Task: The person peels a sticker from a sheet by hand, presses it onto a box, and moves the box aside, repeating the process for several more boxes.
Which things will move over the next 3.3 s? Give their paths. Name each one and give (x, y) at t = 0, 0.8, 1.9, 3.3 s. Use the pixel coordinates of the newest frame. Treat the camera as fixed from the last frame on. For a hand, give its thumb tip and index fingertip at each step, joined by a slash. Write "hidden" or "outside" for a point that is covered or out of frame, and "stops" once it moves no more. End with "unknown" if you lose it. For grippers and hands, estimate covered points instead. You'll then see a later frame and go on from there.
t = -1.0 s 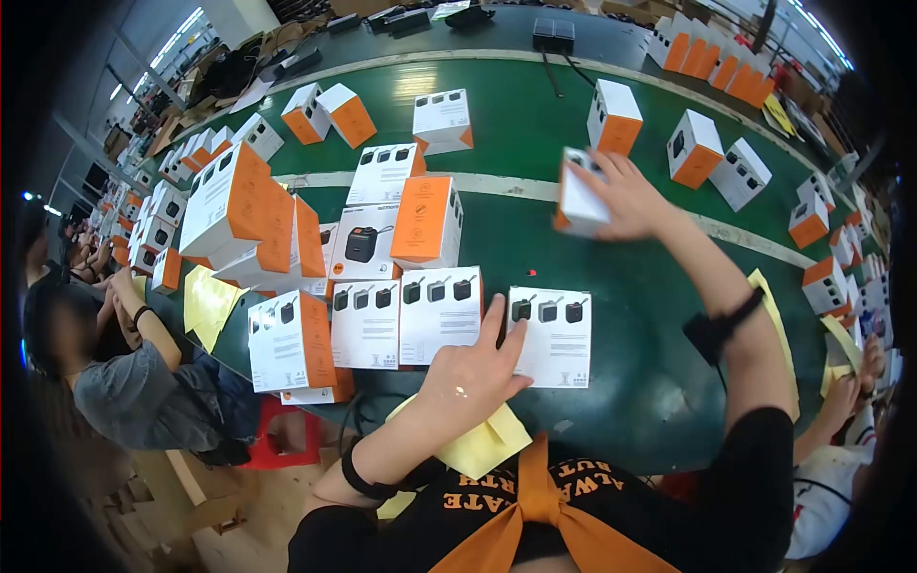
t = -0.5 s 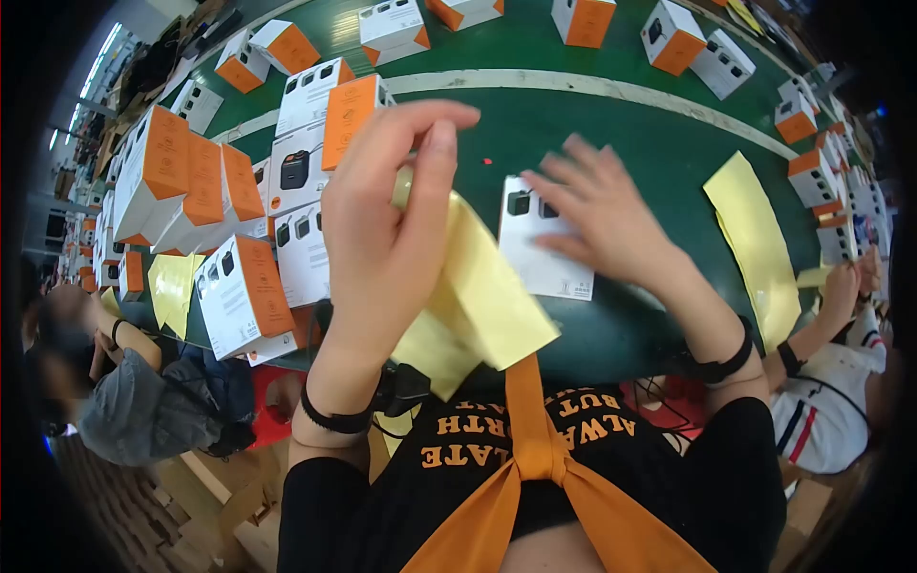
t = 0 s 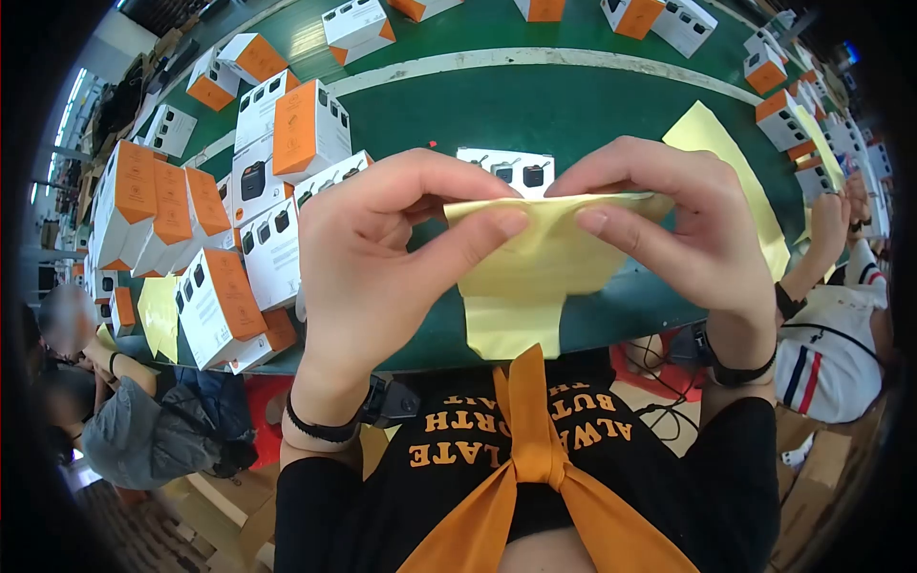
yellow sticker sheet: (537, 258) (506, 225) (503, 216) (452, 266)
left hand: (510, 212)/(506, 182) (469, 194)/(481, 178) (474, 179)/(481, 173) (489, 181)/(473, 164)
right hand: (589, 220)/(572, 204) (546, 210)/(522, 181) (529, 190)/(519, 156) (513, 133)/(521, 127)

